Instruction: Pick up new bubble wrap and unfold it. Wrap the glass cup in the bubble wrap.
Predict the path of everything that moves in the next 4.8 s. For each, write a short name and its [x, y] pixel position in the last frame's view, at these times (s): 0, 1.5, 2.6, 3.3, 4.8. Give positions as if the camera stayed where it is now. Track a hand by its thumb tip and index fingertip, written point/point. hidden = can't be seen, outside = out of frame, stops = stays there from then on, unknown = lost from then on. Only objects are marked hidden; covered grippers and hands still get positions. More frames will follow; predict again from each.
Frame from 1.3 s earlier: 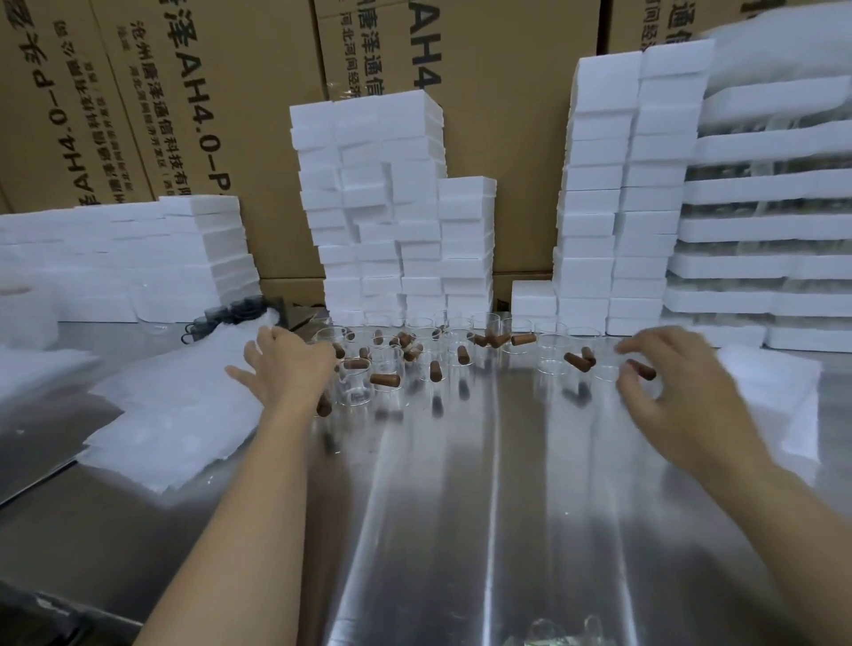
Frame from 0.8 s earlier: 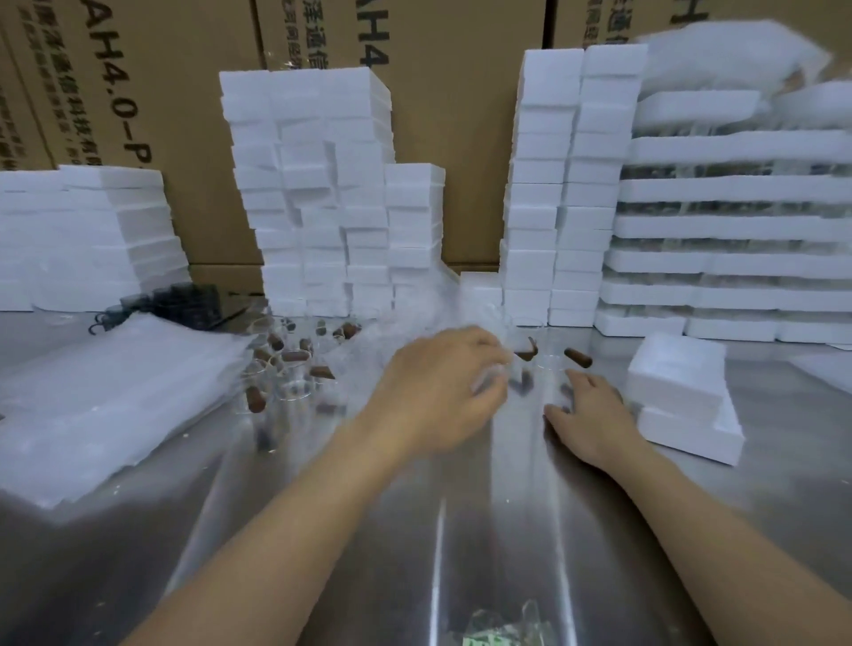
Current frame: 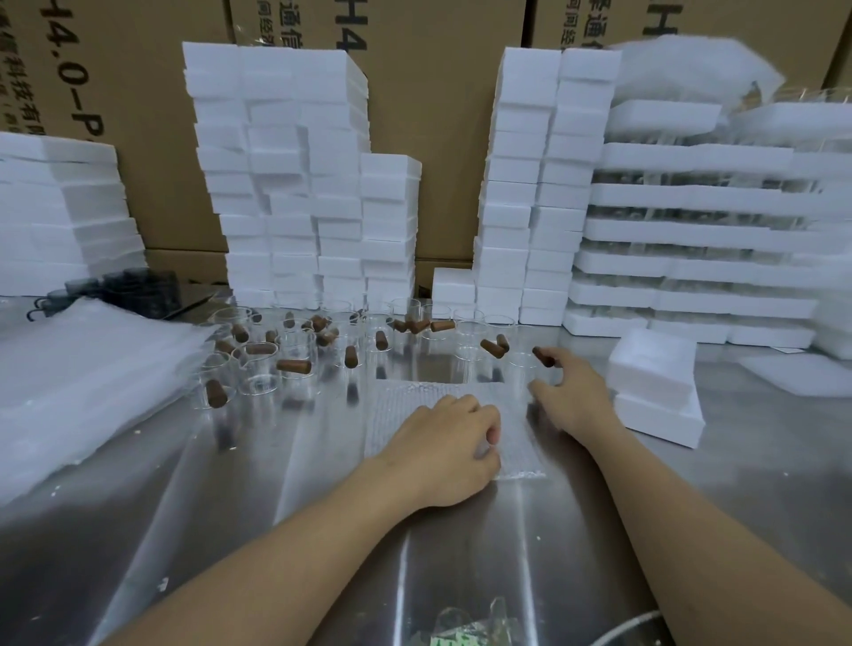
clear bubble wrap bag: [446, 424] [457, 441] stops
glass cup with wooden handle: [523, 354] [448, 324] [470, 265] [469, 298] [483, 337]
left hand: [498, 449]/[494, 440] [462, 338]/[437, 309] [486, 311]/[437, 239] [471, 334]/[441, 257] [465, 360]/[464, 296]
right hand: [537, 385]/[537, 353] [503, 330]/[514, 314] [533, 279]/[515, 282] [517, 307]/[505, 300] [471, 359]/[486, 299]

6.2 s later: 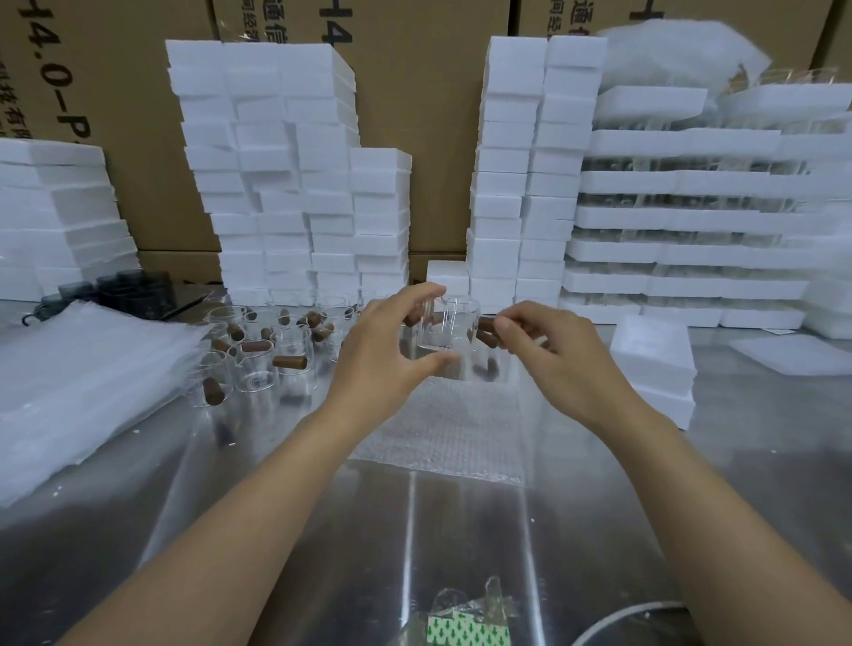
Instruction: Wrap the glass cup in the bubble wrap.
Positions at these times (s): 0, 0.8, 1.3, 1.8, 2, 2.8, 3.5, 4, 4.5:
clear bubble wrap bag: [442, 430] [421, 421] [407, 419] [404, 417] [404, 416] [403, 374] [406, 371] [425, 325] [423, 328]
glass cup with wooden handle: [450, 326] [585, 286] [568, 294] [521, 303] [520, 302] [465, 342] [459, 373] [464, 362] [467, 353]
left hand: [461, 355]/[440, 286] [446, 419]/[460, 384] [468, 415]/[456, 414] [471, 408]/[444, 418] [474, 416]/[443, 417] [428, 348]/[426, 361] [475, 359]/[475, 362] [490, 365]/[489, 362] [495, 362]/[495, 358]
right hand: [500, 318]/[489, 328] [576, 320]/[566, 322] [567, 325]/[550, 328] [528, 331]/[516, 340] [528, 334]/[514, 339] [498, 353]/[486, 372] [487, 377]/[486, 393] [496, 369]/[490, 374] [488, 380]/[479, 380]

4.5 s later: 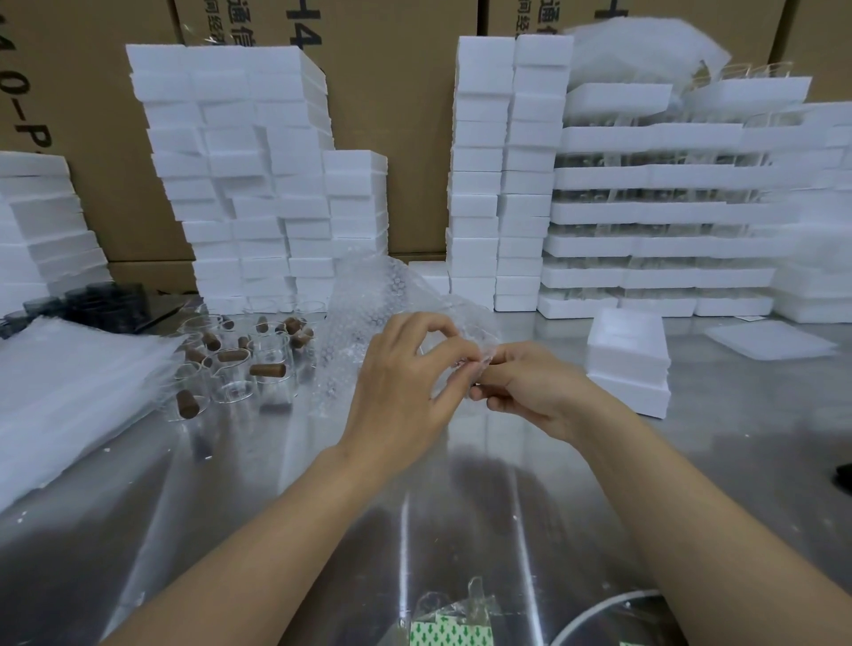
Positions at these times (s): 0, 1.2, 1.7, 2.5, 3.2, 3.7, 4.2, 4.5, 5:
clear bubble wrap bag: [393, 330] [424, 318] [440, 334] [449, 349] [461, 358] [472, 349] [477, 348] [463, 342] [433, 326]
glass cup with wooden handle: [446, 353] [440, 318] [437, 325] [432, 327] [434, 334] [432, 336] [431, 335] [423, 320] [400, 317]
left hand: [473, 361]/[472, 357] [412, 312]/[397, 274] [434, 336]/[430, 299] [422, 322]/[414, 286] [429, 328]/[416, 282] [439, 319]/[420, 284] [435, 335]/[439, 317] [426, 321]/[429, 314] [392, 295]/[415, 303]
right hand: [468, 380]/[458, 379] [453, 354]/[444, 340] [441, 362]/[428, 331] [466, 372]/[456, 366] [488, 378]/[477, 383] [500, 393]/[499, 388] [486, 392]/[482, 390] [461, 367]/[450, 354] [445, 324]/[505, 264]

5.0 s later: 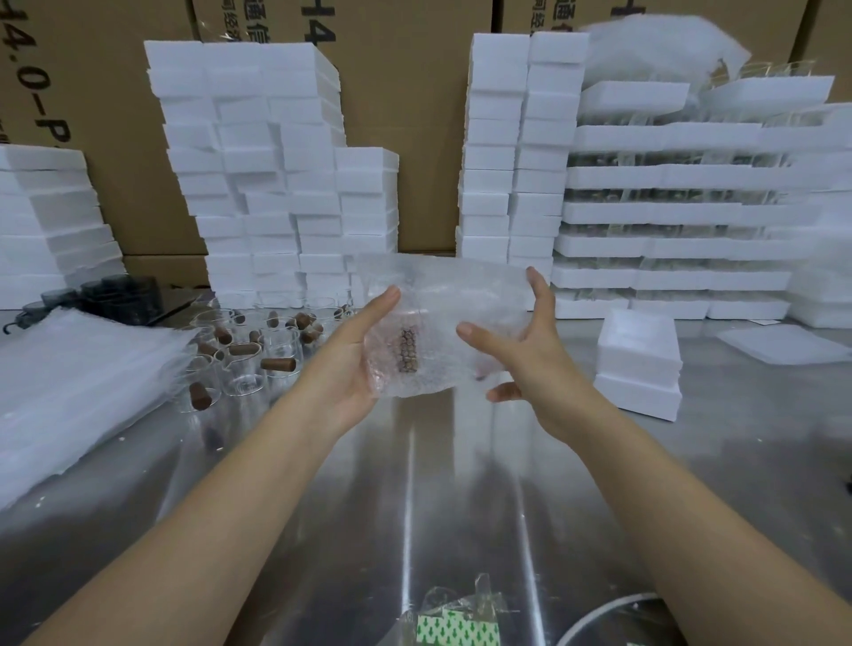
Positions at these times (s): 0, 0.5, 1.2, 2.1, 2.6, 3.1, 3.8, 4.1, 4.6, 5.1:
clear bubble wrap bag: [443, 324] [460, 328] [438, 348] [433, 358] [425, 367] [432, 369] [426, 368] [417, 371] [428, 370] [420, 358]
glass cup with wooden handle: [410, 314] [429, 328] [434, 343] [429, 348] [424, 357] [429, 362] [426, 360] [417, 363] [428, 362] [417, 350]
left hand: [403, 292]/[425, 300] [439, 318]/[439, 323] [450, 331]/[448, 334] [428, 329]/[433, 310] [427, 325]/[430, 309] [425, 329]/[436, 329] [423, 336]/[451, 351] [417, 337]/[453, 350] [425, 332]/[436, 340] [408, 318]/[402, 322]
right hand: [456, 322]/[517, 263] [508, 319]/[507, 311] [466, 358]/[458, 370] [467, 325]/[456, 332] [449, 371]/[434, 336] [445, 374]/[448, 337] [447, 370]/[453, 338] [440, 366]/[431, 348] [442, 394]/[435, 390] [489, 340]/[474, 319]

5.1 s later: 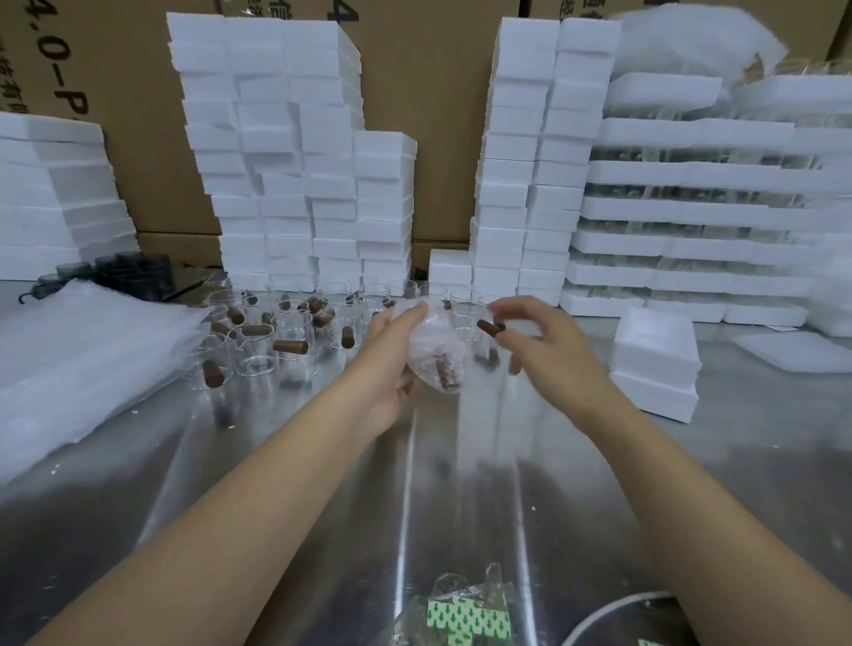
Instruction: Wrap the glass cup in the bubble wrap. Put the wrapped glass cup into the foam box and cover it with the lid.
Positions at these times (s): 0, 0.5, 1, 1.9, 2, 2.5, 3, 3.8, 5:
clear bubble wrap bag: [434, 346] [405, 308] [413, 273] [449, 363] [447, 361] [448, 360] [448, 360] hidden hidden
glass cup with wooden handle: [431, 338] [395, 308] [403, 286] [439, 364] [437, 362] [438, 361] [438, 361] hidden hidden
white foam box base: [656, 345] [662, 344] [459, 380] [465, 393] stops
white foam box lid: [656, 394] [656, 394] [656, 394] [656, 394] [656, 394] [658, 372] [588, 286] [451, 306] [475, 342]
left hand: [425, 305]/[418, 309] [413, 290]/[400, 300] [432, 285]/[396, 260] [454, 366]/[445, 333] [456, 366]/[444, 331] [427, 329]/[426, 311] [351, 283]/[387, 306] [464, 314]/[463, 282] [434, 392]/[470, 323]
right hand: [506, 332]/[492, 309] [583, 331]/[623, 309] [490, 412]/[484, 396] [501, 410]/[491, 406] [497, 397]/[493, 396] [576, 362]/[597, 343] [589, 322]/[607, 305] [473, 317]/[502, 237] [520, 313]/[521, 314]

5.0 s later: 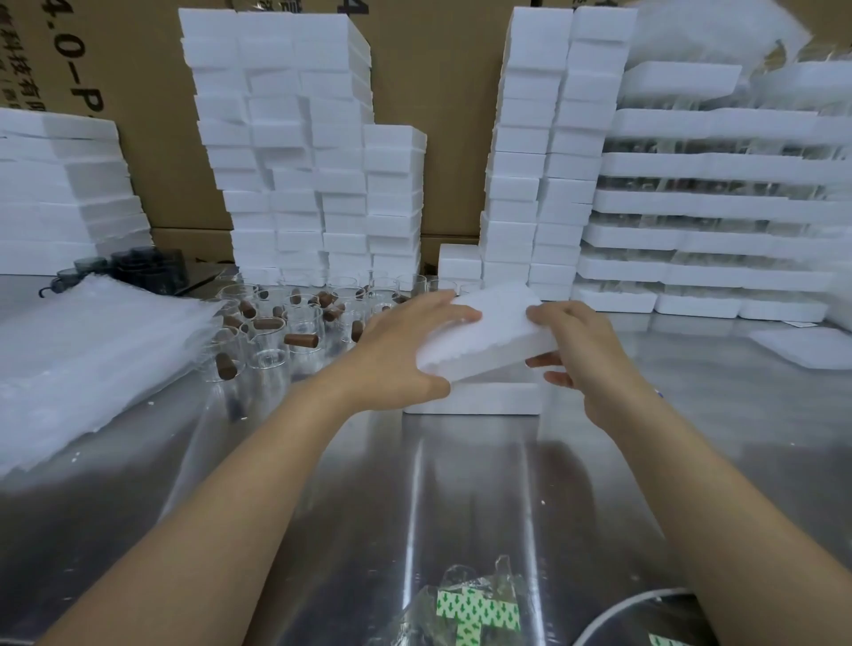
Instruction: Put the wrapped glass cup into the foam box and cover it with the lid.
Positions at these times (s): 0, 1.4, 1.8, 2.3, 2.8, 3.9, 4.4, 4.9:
white foam box base: [473, 394] [472, 406] [472, 408] [469, 404] [469, 392] [455, 239] [459, 231] [467, 233]
white foam box lid: [487, 333] [477, 360] [477, 361] [477, 360] [480, 344] [457, 198] [462, 200] [469, 207]
left hand: [444, 386]/[481, 317] [445, 324]/[451, 305] [445, 327]/[450, 308] [439, 321]/[431, 327] [445, 310]/[419, 295] [447, 205]/[441, 231] [456, 204]/[449, 223] [461, 205]/[450, 223]
right hand: [531, 307]/[532, 309] [521, 332]/[532, 362] [516, 338]/[517, 359] [514, 349]/[515, 376] [519, 351]/[515, 376] [533, 344]/[539, 337] [518, 362]/[528, 351] [514, 371]/[517, 351]

